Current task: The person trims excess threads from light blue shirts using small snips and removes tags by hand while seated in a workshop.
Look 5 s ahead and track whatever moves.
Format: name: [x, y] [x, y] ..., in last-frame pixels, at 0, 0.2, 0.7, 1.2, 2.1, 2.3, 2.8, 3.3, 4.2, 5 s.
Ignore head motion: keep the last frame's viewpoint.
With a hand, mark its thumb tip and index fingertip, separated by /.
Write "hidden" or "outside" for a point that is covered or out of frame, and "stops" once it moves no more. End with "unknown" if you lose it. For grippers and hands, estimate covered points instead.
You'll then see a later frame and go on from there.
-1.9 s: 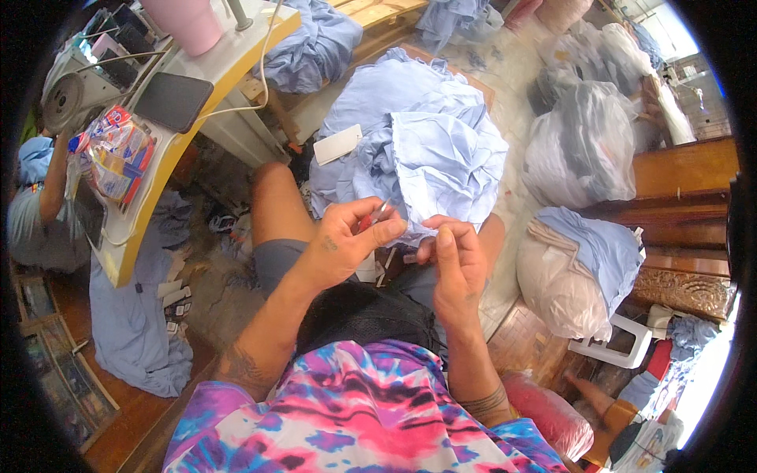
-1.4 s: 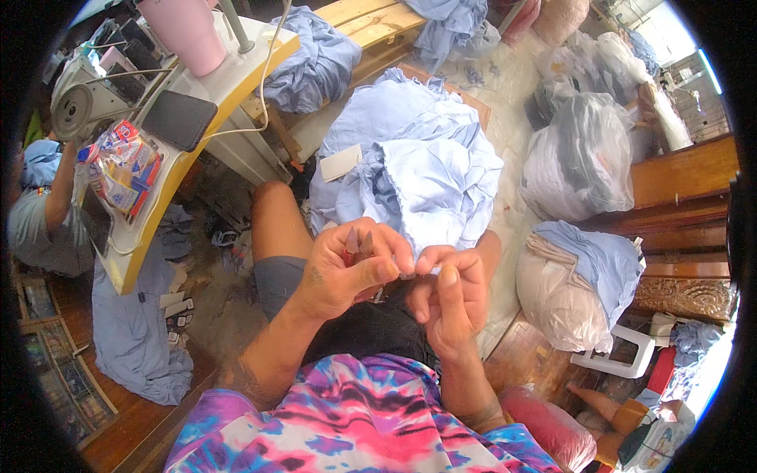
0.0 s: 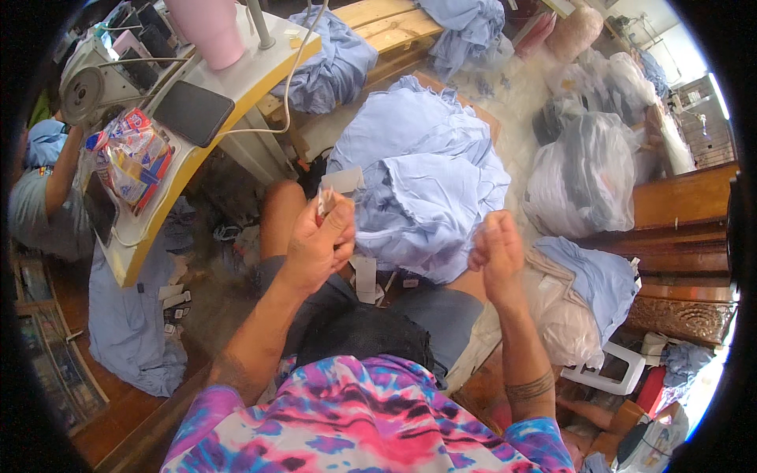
red thread snips: [323, 207] [289, 198] [270, 195] [213, 217] [356, 268] [340, 304] [271, 269] [212, 234] [256, 260] hidden
light blue shirt: [426, 213] [424, 213] [415, 212] [418, 215] [422, 215] [408, 220] [411, 226] [410, 218] [395, 217] [452, 211]
thin blue fabric strip: [413, 237] [412, 227] [416, 206] [410, 219] [416, 255] [384, 280] [406, 258] [408, 227] hidden hidden
left hand: [339, 200]/[337, 216] [317, 194]/[318, 208] [271, 184]/[274, 200] [225, 207]/[229, 220] [379, 270]/[366, 260] [375, 302]/[364, 296] [291, 227]/[296, 252] [223, 223]/[234, 253] [288, 257]/[283, 226] [277, 231]/[266, 221]
right hand: [495, 219]/[488, 228] [527, 208]/[519, 217] [565, 189]/[560, 197] [603, 201]/[597, 206] [457, 270]/[471, 262] [470, 250]/[459, 267] [569, 175]/[557, 202] [629, 154]/[618, 178] [462, 184]/[443, 206] [511, 225]/[514, 202]

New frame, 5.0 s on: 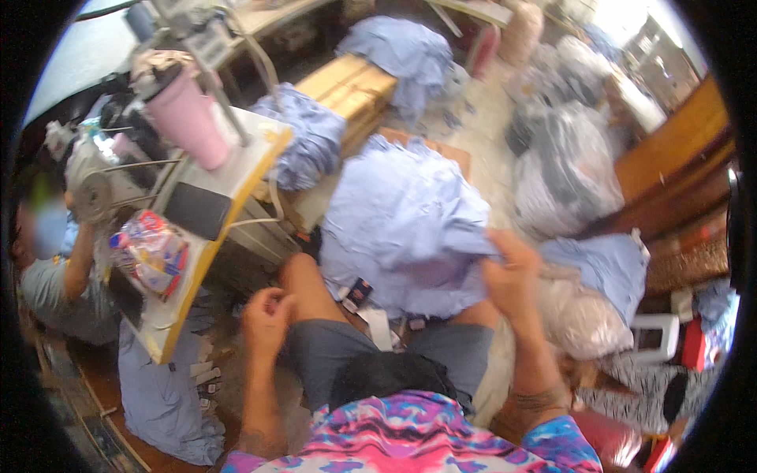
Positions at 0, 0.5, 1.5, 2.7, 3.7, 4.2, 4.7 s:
red thread snips: hidden hidden hidden hidden [399, 289] [412, 281] [410, 285]
light blue shirt: [432, 254] [342, 67] hidden hidden hidden hidden hidden
light blue shirt: hidden [391, 235] [409, 209] [446, 7] [415, 233] [422, 227] [414, 235]
left hand: [291, 301]/[279, 294] [318, 289]/[317, 294] [343, 224]/[335, 225] unknown
right hand: [486, 251]/[484, 231] outside [444, 265]/[449, 260] unknown

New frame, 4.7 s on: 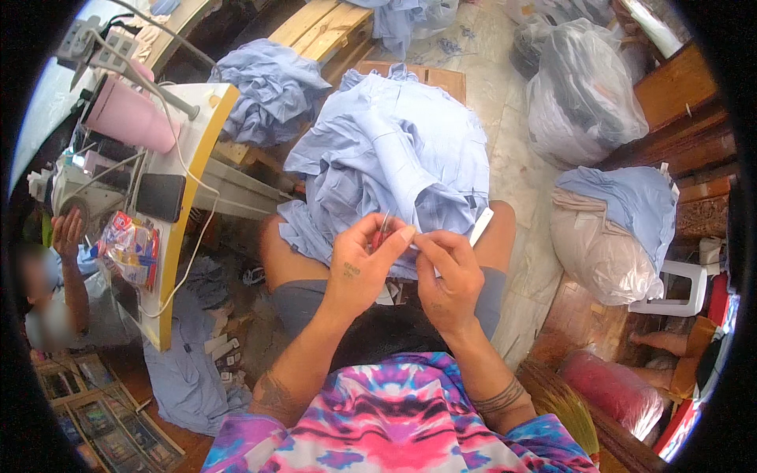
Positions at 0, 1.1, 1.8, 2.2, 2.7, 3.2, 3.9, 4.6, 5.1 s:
red thread snips: [380, 234] [380, 267] [394, 277] [397, 279] [390, 283] [381, 282] [376, 276] hidden hidden
light blue shirt: [384, 171] [375, 183] [368, 184] [369, 186] [367, 188] [358, 186] stops
left hand: [404, 232]/[403, 234] [390, 271]/[402, 271] [400, 287]/[411, 278] [401, 289]/[412, 278] [398, 290]/[409, 284] [389, 289]/[400, 285] [357, 274]/[390, 284] [362, 274]/[384, 289] [350, 269]/[372, 281]
right hand: [424, 251]/[422, 234] [442, 246]/[425, 254] [438, 247]/[417, 259] [440, 249]/[418, 259] [431, 259]/[419, 267] [416, 264]/[404, 270] [398, 263]/[391, 268] [393, 268]/[389, 265] [401, 266]/[388, 269]

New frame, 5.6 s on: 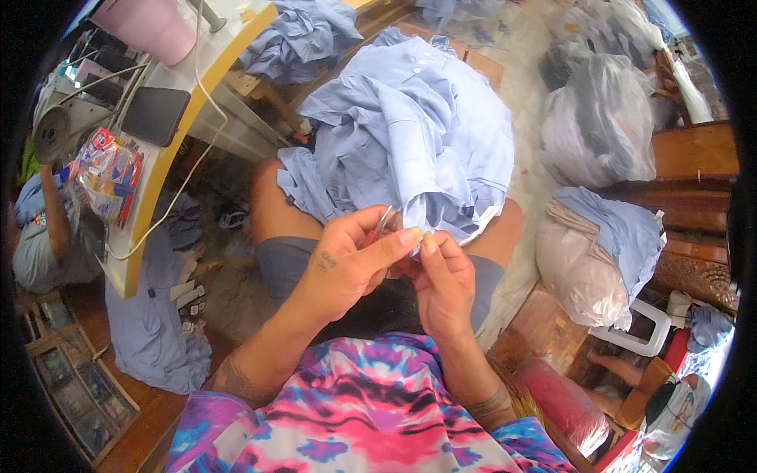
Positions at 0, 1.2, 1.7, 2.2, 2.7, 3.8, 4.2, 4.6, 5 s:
red thread snips: [380, 226] [353, 227] [360, 242] [405, 256] [405, 251] [379, 271] [391, 252] stops
light blue shirt: [394, 144] [385, 147] [388, 147] [388, 147] [385, 146] [378, 149] [375, 147] stops
left hand: [410, 233]/[402, 242] [392, 228]/[396, 242] [402, 240]/[407, 251] [386, 255]/[421, 279] [385, 250]/[424, 278] [373, 246]/[405, 279] [377, 249]/[402, 276] [376, 250]/[398, 276] [378, 254]/[399, 267]
right hand: [427, 244]/[415, 246] [429, 266]/[419, 270] [432, 244]/[412, 255] [444, 236]/[430, 241] [439, 236]/[425, 238] [421, 235]/[408, 246] [420, 232]/[405, 243] [415, 240]/[407, 247] [417, 237]/[401, 242]

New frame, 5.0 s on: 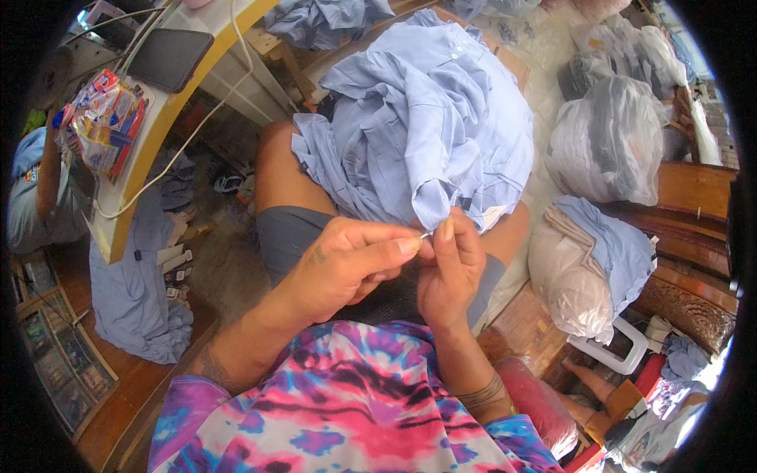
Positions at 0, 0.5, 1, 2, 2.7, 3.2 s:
red thread snips: [422, 236] [383, 207] [389, 216] [375, 209] [424, 233] [420, 230]
left hand: [410, 238]/[425, 254] [421, 212]/[418, 212] [425, 220]/[424, 221] [411, 221]/[410, 222] [407, 233]/[432, 263] [401, 229]/[428, 263]

